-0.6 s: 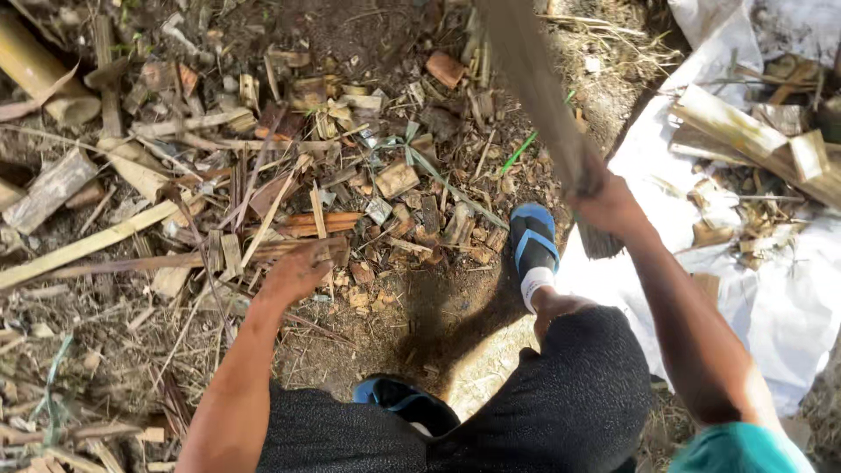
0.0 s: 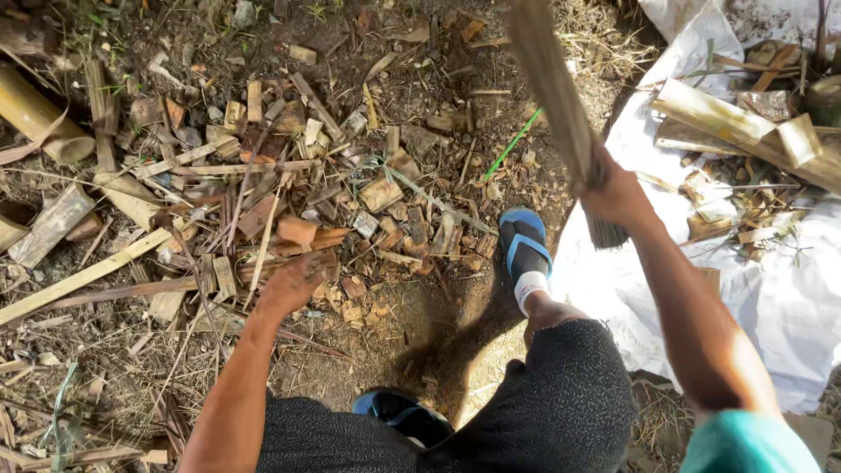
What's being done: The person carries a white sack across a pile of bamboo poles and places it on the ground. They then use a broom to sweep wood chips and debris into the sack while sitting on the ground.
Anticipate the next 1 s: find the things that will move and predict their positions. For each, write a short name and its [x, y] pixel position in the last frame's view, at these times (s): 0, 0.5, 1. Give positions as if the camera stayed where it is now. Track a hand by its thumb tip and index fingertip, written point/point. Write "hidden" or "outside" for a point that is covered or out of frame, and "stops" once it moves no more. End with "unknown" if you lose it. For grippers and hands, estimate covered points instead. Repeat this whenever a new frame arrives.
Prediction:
long weathered wooden stick: [565, 116] [538, 131] [529, 133]
right hand: [567, 196]/[584, 143] [562, 226]/[577, 169] [546, 225]/[561, 175]

